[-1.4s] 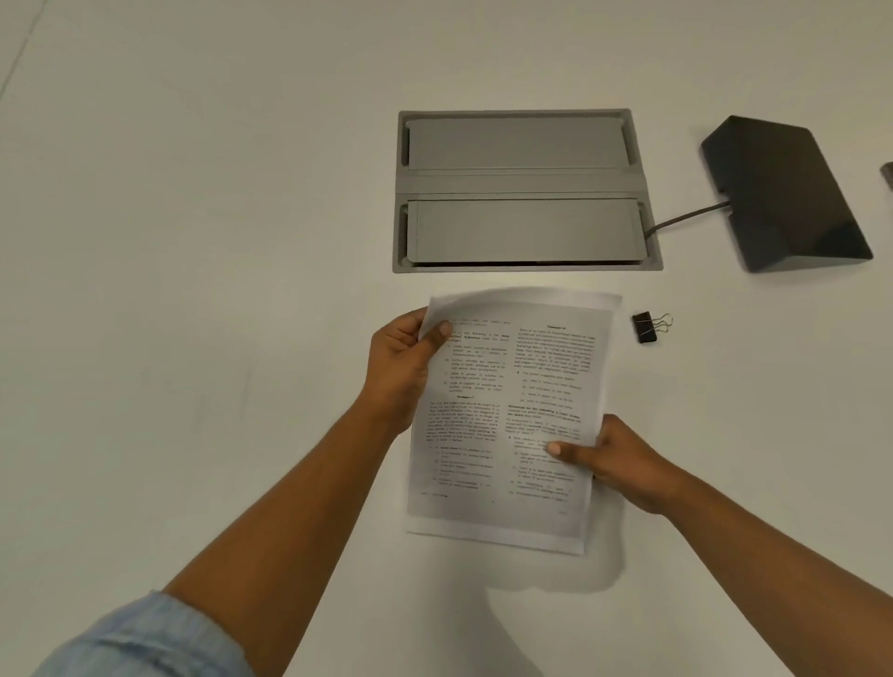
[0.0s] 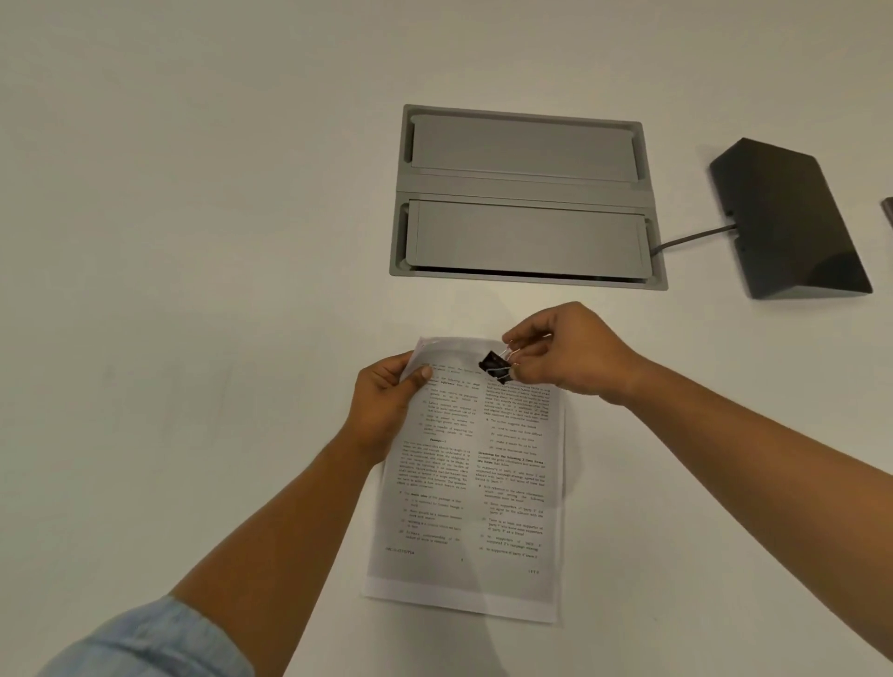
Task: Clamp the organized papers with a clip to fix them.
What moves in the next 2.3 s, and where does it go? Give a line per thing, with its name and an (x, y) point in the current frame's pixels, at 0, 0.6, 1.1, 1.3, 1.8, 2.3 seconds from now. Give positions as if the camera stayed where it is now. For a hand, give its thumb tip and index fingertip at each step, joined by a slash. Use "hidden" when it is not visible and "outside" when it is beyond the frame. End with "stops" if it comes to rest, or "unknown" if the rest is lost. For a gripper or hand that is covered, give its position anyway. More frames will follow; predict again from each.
stack of printed papers: (473, 472) (472, 477) (474, 470) (473, 469) (485, 458) (487, 416)
black binder clip: (495, 366) (460, 339) (447, 341) (445, 339) (426, 334) (439, 297)
left hand: (432, 371)/(438, 360) (431, 372)/(439, 359) (430, 370)/(436, 355) (429, 370)/(434, 359) (412, 372)/(417, 363) (414, 387)/(391, 367)
right hand: (513, 376)/(506, 345) (478, 332)/(472, 316) (464, 352)/(443, 297) (478, 349)/(495, 292) (558, 416)/(541, 409) (559, 375)/(567, 365)

